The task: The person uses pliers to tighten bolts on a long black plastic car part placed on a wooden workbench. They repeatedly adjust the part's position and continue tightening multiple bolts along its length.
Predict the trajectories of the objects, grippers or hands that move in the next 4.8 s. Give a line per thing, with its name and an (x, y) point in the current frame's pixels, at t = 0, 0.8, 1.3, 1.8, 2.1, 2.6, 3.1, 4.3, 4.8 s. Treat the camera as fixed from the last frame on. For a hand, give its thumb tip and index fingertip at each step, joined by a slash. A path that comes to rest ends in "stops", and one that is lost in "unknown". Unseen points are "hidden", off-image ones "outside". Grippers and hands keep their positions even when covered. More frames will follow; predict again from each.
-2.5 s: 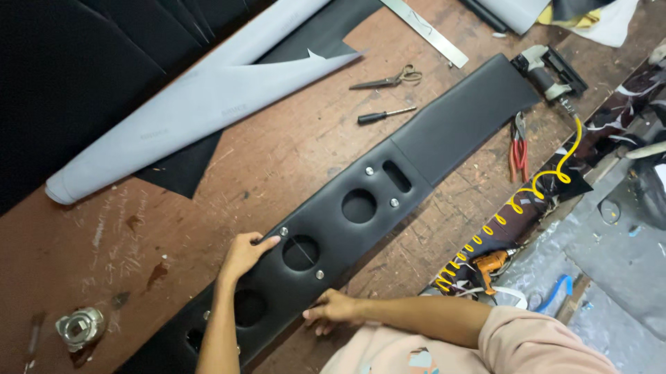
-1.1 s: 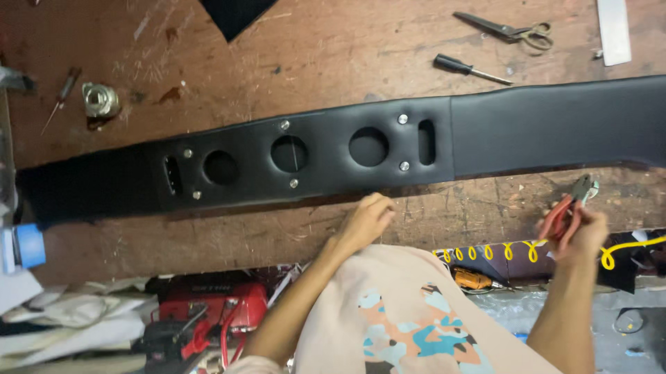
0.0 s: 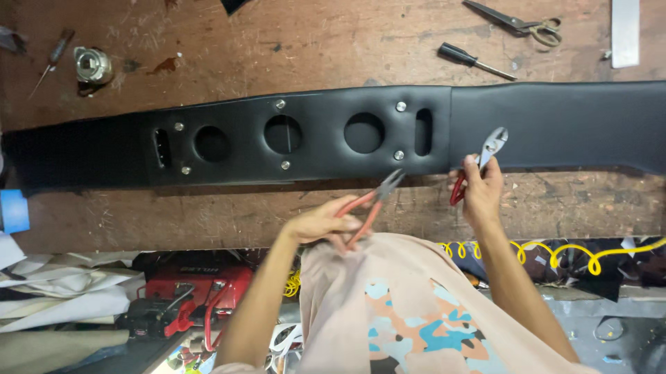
orange-handled combination pliers: (373, 205) (371, 222) (368, 221) (387, 206) (401, 198) (404, 188) (401, 194) (395, 194) (382, 189)
red-handled silver slip-joint pliers: (480, 164) (472, 163) (455, 165) (462, 158) (472, 153) (457, 160) (419, 167) (421, 169) (441, 171)
left hand: (356, 225)/(369, 205) (349, 245)/(366, 219) (364, 229)/(367, 221) (381, 179)/(409, 183) (399, 195)/(422, 186) (409, 183)/(418, 181) (410, 187)/(421, 182) (400, 192)/(417, 184) (390, 190)/(403, 184)
right hand: (471, 159)/(470, 159) (452, 151)/(466, 160) (447, 144)/(459, 151) (451, 143)/(460, 147) (456, 147)/(464, 151) (456, 167)/(449, 169) (424, 171)/(416, 183) (428, 177)/(423, 182) (437, 188)/(445, 185)

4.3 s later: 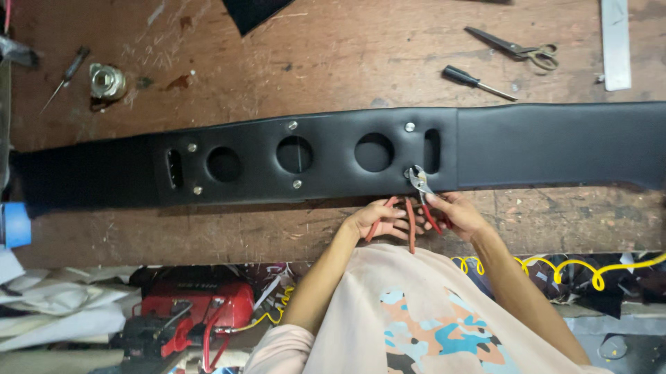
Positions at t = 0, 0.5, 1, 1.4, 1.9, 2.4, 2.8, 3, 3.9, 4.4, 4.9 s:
long black padded car panel: (317, 154) (317, 154) (308, 143) (315, 139) (312, 137) (327, 151) (342, 166) (332, 148) (335, 149) stops
orange-handled combination pliers: (399, 215) (385, 209) (376, 211) (341, 206) (344, 214) (344, 214) (344, 214) (344, 214) (344, 214) (344, 214) (371, 217)
red-handled silver slip-joint pliers: (426, 194) (446, 194) (447, 177) (452, 177) (450, 173) (468, 183) (484, 198) (477, 180) (471, 175) (473, 174) (473, 182)
silver tape measure with strap: (107, 82) (107, 82) (107, 82) (107, 82) (107, 82) (107, 82) (127, 97) (179, 121) (293, 211) (308, 209) (308, 209)
left hand: (403, 213)/(418, 204) (392, 210)/(403, 203) (380, 217)/(395, 206) (332, 216)/(338, 204) (310, 199)/(314, 198) (143, 111)/(96, 99) (155, 102)/(124, 93) (189, 158)/(174, 114) (317, 208)/(287, 209) (325, 219)/(313, 213) (365, 231)/(364, 210)
right hand: (429, 197)/(424, 201) (438, 208)/(445, 205) (442, 181)/(445, 189) (446, 182)/(449, 191) (453, 169)/(448, 184) (471, 172)/(464, 186) (485, 193)/(479, 205) (479, 172)/(472, 185) (465, 170)/(462, 186) (470, 170)/(465, 183) (472, 175)/(465, 192)

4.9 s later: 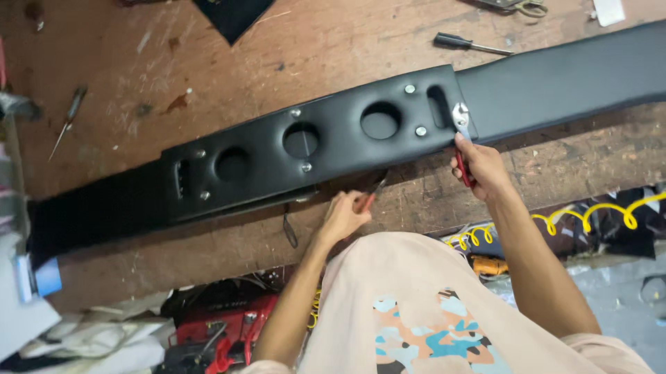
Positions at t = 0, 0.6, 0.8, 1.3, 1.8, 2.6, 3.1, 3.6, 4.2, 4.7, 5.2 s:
orange-handled combination pliers: (369, 196) (415, 194) (427, 184) (436, 182) (434, 187) (430, 189) (427, 191) stops
red-handled silver slip-joint pliers: (462, 140) (467, 142) (466, 143) (465, 144) (470, 159) (445, 164) (445, 157) (444, 159) (442, 160) (439, 166) (441, 158)
left hand: (368, 212)/(362, 192) (412, 208)/(425, 194) (424, 197)/(434, 171) (427, 181)/(442, 164) (435, 184)/(444, 174) (438, 190)/(446, 176) (435, 191)/(442, 175) (436, 193)/(442, 173) (436, 193)/(443, 176) (431, 183)/(432, 188) (434, 194)/(438, 177)
right hand: (460, 134)/(457, 152) (462, 141)/(462, 160) (459, 142)/(460, 158) (458, 146)/(457, 160) (466, 162)/(454, 171) (453, 156)/(437, 177) (453, 153)/(436, 173) (450, 153)/(433, 170) (453, 157)/(436, 172) (439, 168)/(427, 178) (446, 164)/(430, 169)

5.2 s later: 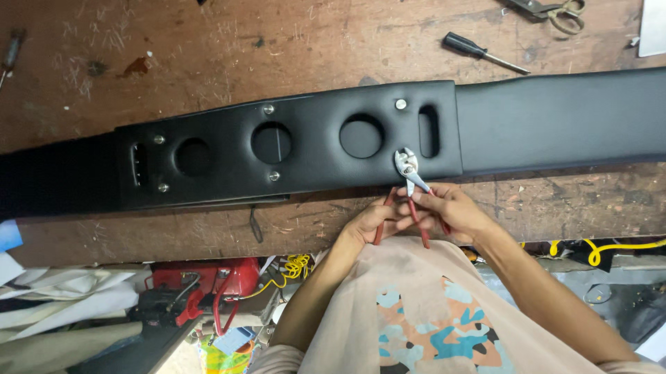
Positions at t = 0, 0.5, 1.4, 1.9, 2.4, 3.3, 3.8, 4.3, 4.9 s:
right hand: (418, 193)/(401, 194) (428, 212)/(391, 202) (409, 190)/(407, 206) (412, 191)/(402, 206) (400, 192)/(391, 204) (413, 189)/(402, 203) (414, 193)/(404, 206) (399, 192)/(389, 205) (406, 193)/(399, 209)

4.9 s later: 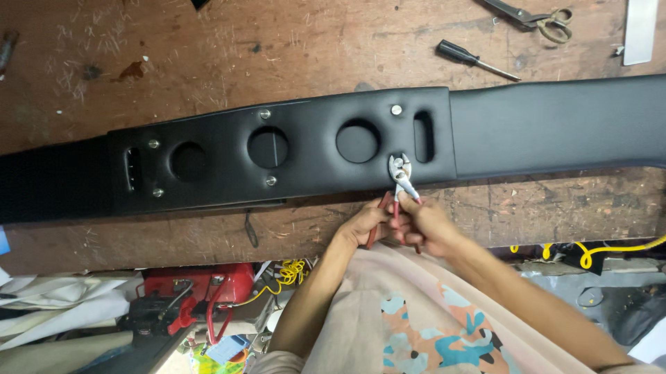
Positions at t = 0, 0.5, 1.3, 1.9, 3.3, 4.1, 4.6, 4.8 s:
left hand: (397, 215)/(397, 205) (393, 220)/(401, 204) (393, 217)/(400, 196) (390, 216)/(401, 199) (394, 197)/(388, 206) (395, 219)/(404, 202) (398, 205)/(404, 195) (391, 219)/(406, 198)
right hand: (402, 196)/(396, 212) (409, 199)/(395, 210) (409, 192)/(390, 197) (408, 179)/(396, 197) (399, 183)/(388, 197) (407, 183)/(400, 201) (409, 182)/(394, 196) (410, 179)/(404, 198)

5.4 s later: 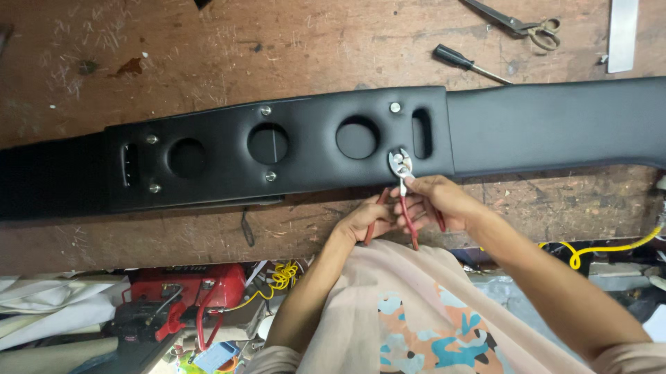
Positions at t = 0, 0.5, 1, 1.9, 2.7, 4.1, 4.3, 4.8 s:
orange-handled combination pliers: (386, 208) (376, 221) (388, 208) (385, 207) (386, 208) (380, 211) stops
left hand: (393, 218)/(405, 195) (390, 206)/(379, 206) (394, 219)/(407, 197) (392, 215)/(409, 197) (390, 219)/(407, 196) (390, 210)/(396, 199) (391, 213)/(394, 200) (390, 207)/(400, 201)
right hand: (410, 179)/(395, 195) (396, 179)/(382, 191) (413, 177)/(401, 196) (413, 188)/(396, 193) (400, 193)/(393, 190) (398, 190)/(385, 196) (403, 187)/(389, 193) (415, 184)/(392, 193)

